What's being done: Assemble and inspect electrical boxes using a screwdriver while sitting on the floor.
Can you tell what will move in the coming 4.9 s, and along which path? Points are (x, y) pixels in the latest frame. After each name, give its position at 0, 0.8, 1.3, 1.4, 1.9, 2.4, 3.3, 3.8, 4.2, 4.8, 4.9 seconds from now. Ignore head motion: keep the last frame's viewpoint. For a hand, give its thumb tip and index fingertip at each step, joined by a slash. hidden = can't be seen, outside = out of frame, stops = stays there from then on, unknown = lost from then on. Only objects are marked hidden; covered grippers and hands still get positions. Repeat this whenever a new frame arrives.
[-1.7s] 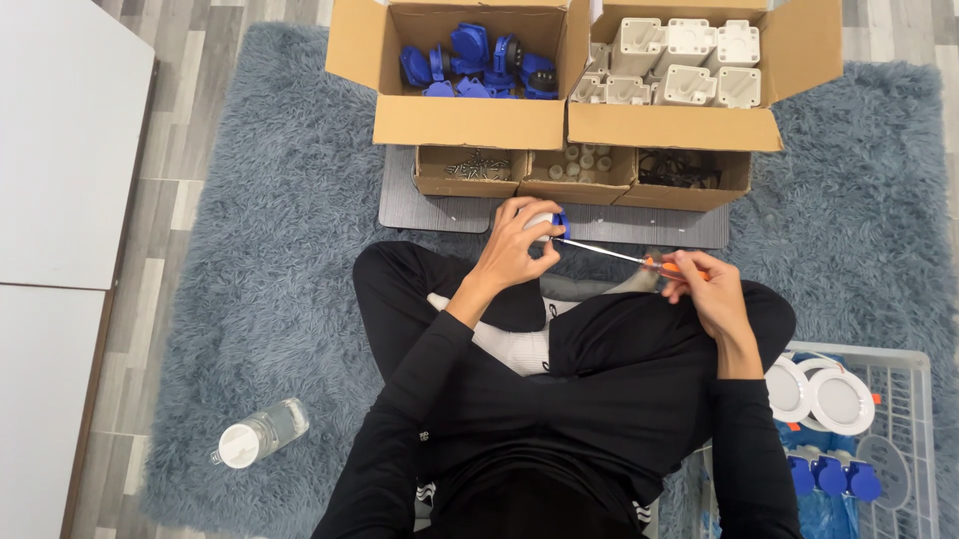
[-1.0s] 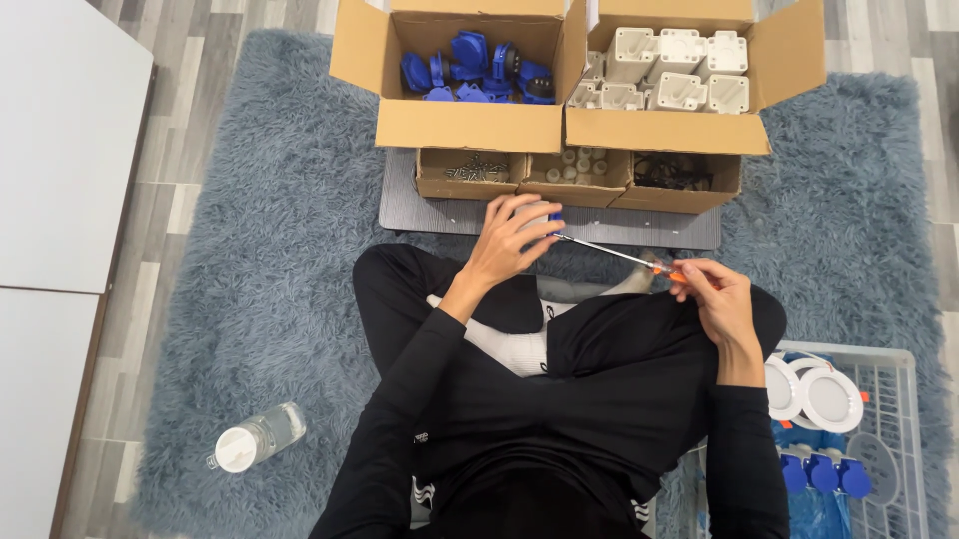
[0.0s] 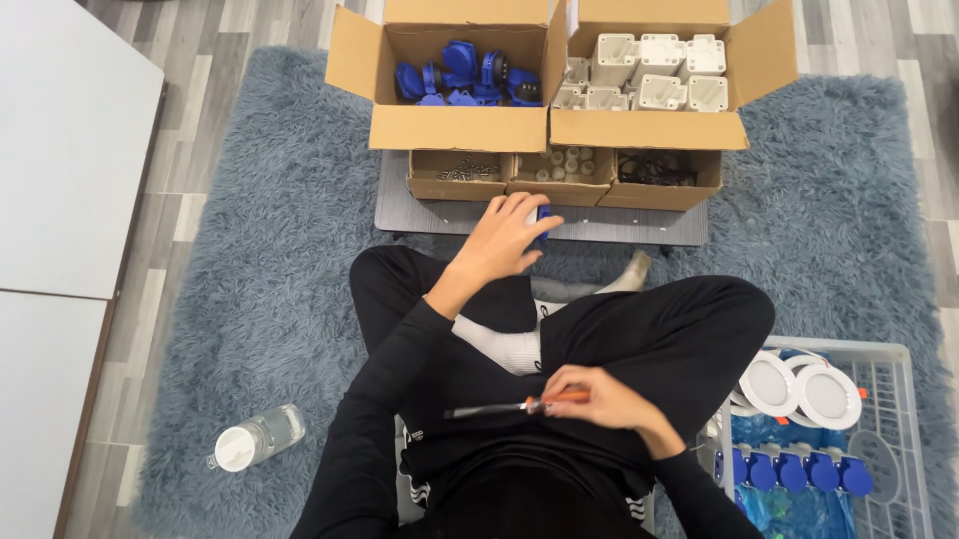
orange-handled screwdriver: (521, 406) (525, 431) (513, 423) stops
blue flip-lid socket: (541, 223) (523, 220) (514, 214) (513, 216) (506, 251) (435, 299) (420, 288) (523, 308) (508, 301) (415, 294) (412, 294)
white plastic electrical box: (529, 220) hidden hidden hidden (508, 208) stops
black rubber gasket: hidden hidden hidden hidden hidden hidden hidden (531, 304) (548, 275) (674, 137) (675, 137)
left hand: (536, 254)/(557, 219) (517, 240)/(534, 213) (517, 234)/(522, 209) (517, 235)/(522, 209) (518, 276)/(521, 247) (461, 316)/(444, 292) (455, 293)/(426, 278) (540, 331)/(519, 302) (529, 320)/(505, 295) (434, 309)/(405, 280) (429, 307)/(401, 283)
right hand: (549, 412)/(545, 398) (553, 415)/(547, 398) (471, 503)/(450, 513) (475, 502)/(464, 511) (473, 503)/(464, 505) (621, 341)/(638, 362) (655, 295)/(662, 302) (542, 292)/(530, 280) (568, 269)/(560, 274) (680, 125)/(680, 128) (685, 128)/(683, 121)

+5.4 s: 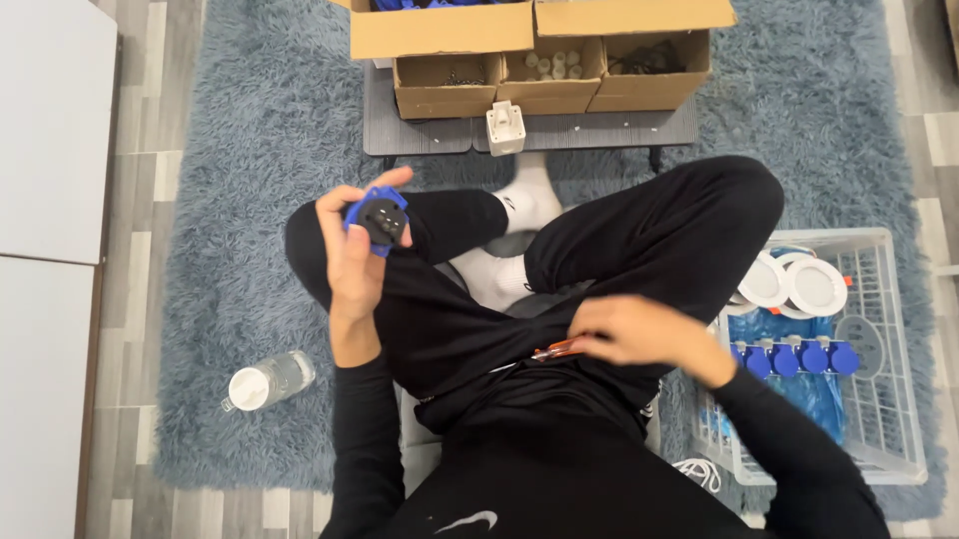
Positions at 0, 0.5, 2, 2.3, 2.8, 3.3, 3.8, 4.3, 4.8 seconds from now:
orange-handled screwdriver: (536, 356) (541, 385) outside outside outside outside outside outside outside
blue flip-lid socket: (379, 220) (370, 213) outside outside outside outside outside stops
left hand: (351, 226)/(356, 199) (322, 222)/(344, 174) outside outside outside outside outside stops
right hand: (576, 344)/(576, 339) (550, 379)/(553, 367) (637, 31)/outside (635, 39)/(635, 5) (626, 29)/outside (627, 32)/outside (605, 64)/(594, 41) (606, 55)/(588, 55) (599, 56)/(595, 24)

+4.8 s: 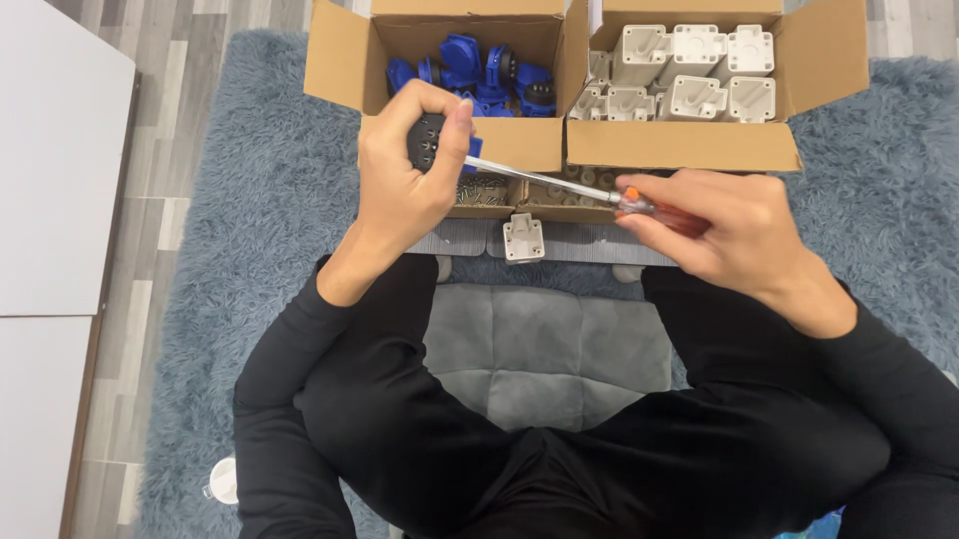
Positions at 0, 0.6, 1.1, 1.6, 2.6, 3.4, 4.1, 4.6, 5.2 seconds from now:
orange-handled screwdriver: (593, 193) (584, 188) (578, 200) (578, 201) (582, 199) (575, 204) (564, 208) (592, 142) (562, 250)
blue flip-lid socket: (441, 144) (429, 134) (437, 143) (436, 147) (435, 133) (419, 136) (422, 137) (427, 91) (578, 161)
left hand: (469, 112)/(464, 126) (460, 102)/(447, 117) (467, 109)/(458, 128) (463, 113)/(457, 130) (458, 100)/(454, 117) (450, 100)/(437, 116) (430, 96)/(440, 119) (410, 73)/(418, 55) (563, 123)/(604, 135)
right hand: (630, 217)/(628, 185) (619, 211)/(619, 179) (626, 217)/(605, 223) (624, 226)/(602, 215) (622, 219)/(618, 181) (613, 233)/(607, 201) (605, 238)/(586, 225) (618, 211)/(629, 170) (558, 205)/(606, 120)

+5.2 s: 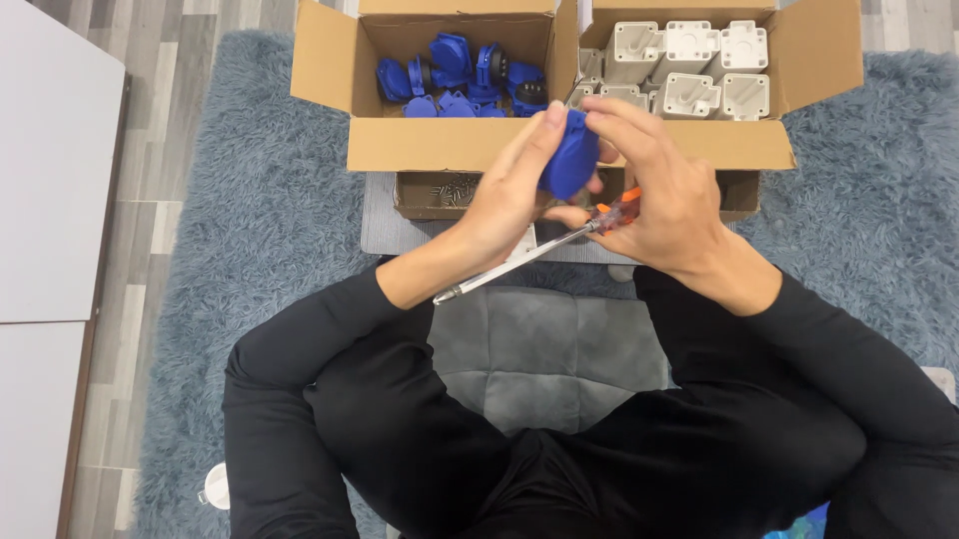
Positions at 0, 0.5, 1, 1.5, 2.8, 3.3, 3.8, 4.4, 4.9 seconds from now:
orange-handled screwdriver: (554, 244) (707, 153) (733, 118) (628, 187) (665, 118) (566, 346) (543, 361) (559, 373) (559, 373)
blue flip-lid socket: (569, 154) (563, 175) (564, 181) (567, 163) (535, 120) (445, 118) hidden hidden hidden
left hand: (553, 116)/(595, 127) (536, 110)/(594, 160) (526, 115)/(590, 184) (540, 126)/(588, 125) (505, 103)/(545, 97) (451, 107)/(445, 91) (535, 167)/(540, 170) (501, 271)/(546, 267) (533, 251)/(540, 254)
right hand: (550, 199)/(595, 111) (609, 182)/(590, 143) (650, 142)/(617, 157) (555, 202)/(581, 122) (610, 165)/(599, 137) (605, 355)/(614, 344) (567, 366)/(567, 364) (617, 276)/(615, 249) (600, 285)/(602, 267)

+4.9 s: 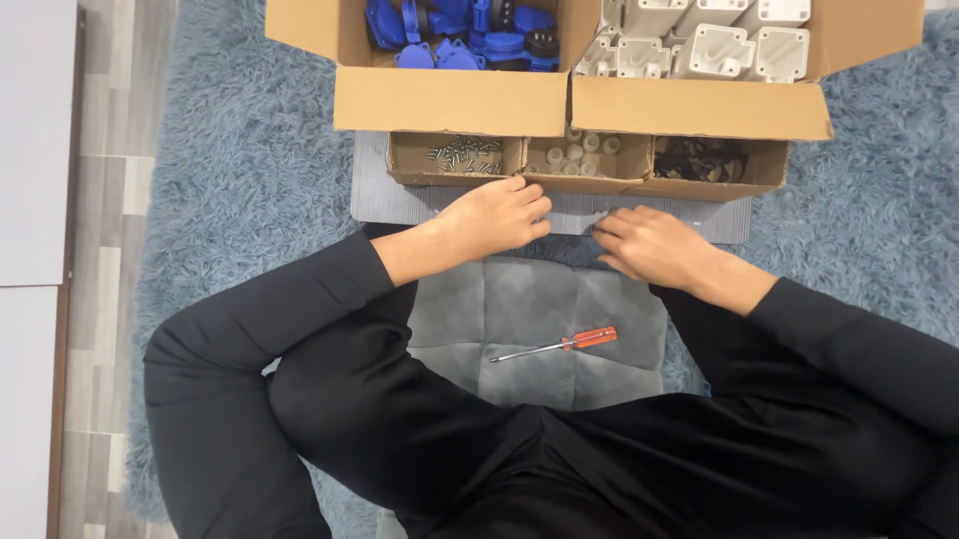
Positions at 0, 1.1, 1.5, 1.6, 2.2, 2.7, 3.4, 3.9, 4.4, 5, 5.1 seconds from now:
white plastic electrical box: hidden (546, 136) (561, 144) (561, 142) (568, 161) (581, 171) (584, 169) (581, 166) stops
left hand: (532, 217)/(540, 221) (557, 176)/(557, 87) (572, 196)/(579, 96) (574, 195)/(583, 92) (590, 212)/(607, 108) (585, 225)/(619, 113) (590, 226)/(615, 102) (590, 224)/(611, 100) (570, 214)/(602, 102) (571, 215)/(605, 104) (574, 217)/(610, 107)
right hand: (600, 254)/(603, 235) (640, 199)/(627, 199) (680, 156)/(706, 144) (673, 162)/(695, 144) (668, 155)/(681, 139) (629, 179)/(637, 154) (625, 173)/(630, 156) (625, 169)/(632, 153) (630, 159)/(638, 150) (633, 160)/(639, 140) (619, 170)/(623, 155)

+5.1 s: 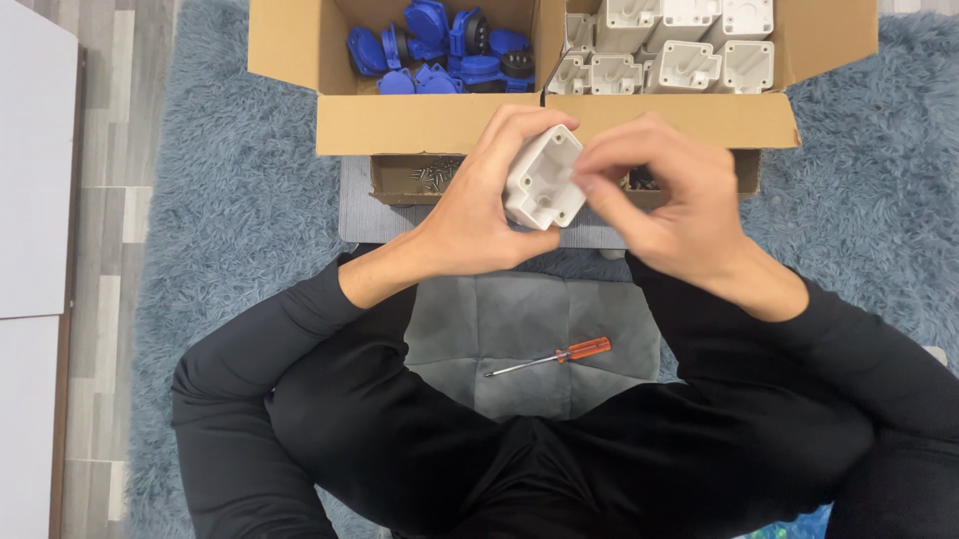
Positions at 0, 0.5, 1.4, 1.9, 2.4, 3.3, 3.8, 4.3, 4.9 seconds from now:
left hand: (548, 227)/(570, 124) (555, 233)/(577, 134) (554, 237)/(577, 136) (553, 237)/(577, 135) (553, 237)/(578, 137) (549, 232)/(581, 130) (549, 230)/(581, 130) (567, 220)/(557, 116) (575, 233)/(536, 137)
right hand: (586, 182)/(585, 167) (558, 199)/(546, 182) (559, 196)/(545, 185) (564, 192)/(550, 178) (562, 196)/(549, 184) (557, 172)/(544, 178) (557, 177)/(547, 184) (579, 160)/(570, 163) (581, 152)/(577, 149)

